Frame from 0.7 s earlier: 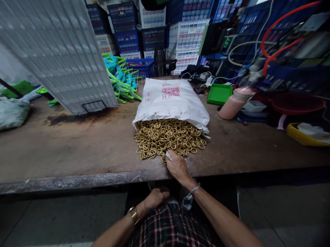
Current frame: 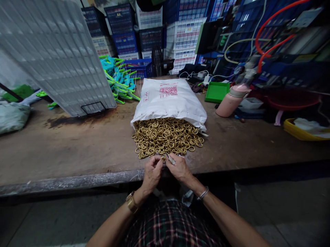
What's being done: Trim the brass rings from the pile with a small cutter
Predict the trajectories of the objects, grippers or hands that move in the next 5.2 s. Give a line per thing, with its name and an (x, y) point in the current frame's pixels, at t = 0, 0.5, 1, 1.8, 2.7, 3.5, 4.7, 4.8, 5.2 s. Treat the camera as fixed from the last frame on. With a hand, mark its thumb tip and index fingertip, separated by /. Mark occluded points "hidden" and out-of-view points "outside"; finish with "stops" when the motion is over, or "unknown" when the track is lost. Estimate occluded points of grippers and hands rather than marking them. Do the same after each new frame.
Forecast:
brass ring: (163, 160) (160, 164) (161, 164) (162, 167) (162, 170) (151, 177) hidden hidden hidden
brass ring: hidden (162, 158) (162, 158) (162, 158) (162, 158) (162, 159) (160, 161) (159, 162) (158, 166)
left hand: (164, 159)/(164, 160) (160, 162)/(157, 160) (160, 164)/(161, 163) (162, 167)/(163, 172) (161, 170)/(162, 175) (152, 165)/(152, 172) (161, 163)/(162, 167) (161, 164)/(162, 167) (158, 165)/(160, 172)
right hand: (167, 159)/(169, 164) (163, 163)/(163, 163) (163, 160)/(163, 165) (163, 160)/(164, 166) (173, 166)/(170, 163) (168, 163)/(164, 160) (161, 160)/(163, 165) (161, 160)/(162, 166) (160, 162)/(160, 167)

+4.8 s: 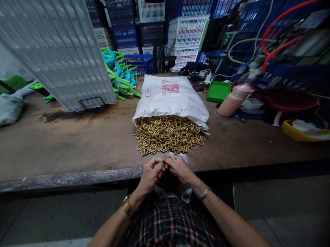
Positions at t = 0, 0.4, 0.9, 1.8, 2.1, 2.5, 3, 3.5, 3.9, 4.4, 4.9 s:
small white-handled cutter: (172, 156) (170, 158) (171, 158) (168, 158) (166, 157) (170, 158) (170, 158) (169, 161) (164, 165) (163, 166) (174, 154)
brass ring: (163, 159) (162, 164) (162, 163) (155, 169) (151, 170) hidden hidden hidden hidden hidden hidden
brass ring: hidden hidden hidden hidden hidden (162, 162) (163, 165) (162, 166) (159, 164) (159, 165) (157, 169)
left hand: (164, 161)/(165, 164) (161, 162)/(163, 169) (161, 162)/(162, 168) (155, 162)/(157, 167) (153, 162)/(155, 166) (158, 163)/(158, 160) (162, 165)/(164, 166) (161, 165)/(163, 171) (159, 164)/(159, 168) (159, 165)/(158, 170) (157, 166)/(160, 172)
right hand: (164, 158)/(165, 163) (163, 160)/(163, 164) (166, 159)/(165, 164) (166, 159)/(166, 157) (166, 159)/(166, 156) (165, 160)/(165, 162) (163, 160)/(164, 163) (162, 160)/(164, 168) (167, 169)/(163, 168) (168, 173)/(163, 168) (173, 156)/(175, 155)

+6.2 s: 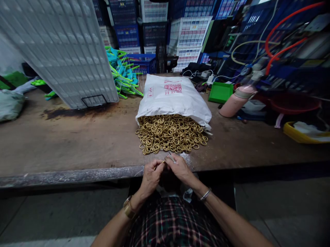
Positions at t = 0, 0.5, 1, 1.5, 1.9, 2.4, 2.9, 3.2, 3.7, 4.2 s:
small white-handled cutter: (172, 158) (173, 158) (166, 164) (168, 156) (162, 149) (166, 148) (170, 153) (172, 152) (170, 158) (171, 157)
brass ring: (164, 162) (164, 161) (162, 162) (163, 163) (153, 162) hidden hidden hidden hidden hidden
left hand: (166, 163)/(167, 167) (163, 161)/(164, 166) (164, 160)/(163, 167) (161, 165)/(164, 173) (154, 159)/(157, 159) (155, 156)/(155, 162) (162, 159)/(165, 154) (163, 159)/(166, 155) (165, 160)/(164, 166) (164, 162)/(165, 167)
right hand: (166, 157)/(169, 164) (168, 157)/(168, 163) (170, 167)/(165, 165) (170, 159)/(168, 156) (166, 152)/(163, 148) (166, 149)/(165, 151) (162, 156)/(161, 157) (163, 156)/(162, 156) (163, 156)/(165, 163) (164, 157)/(166, 166)

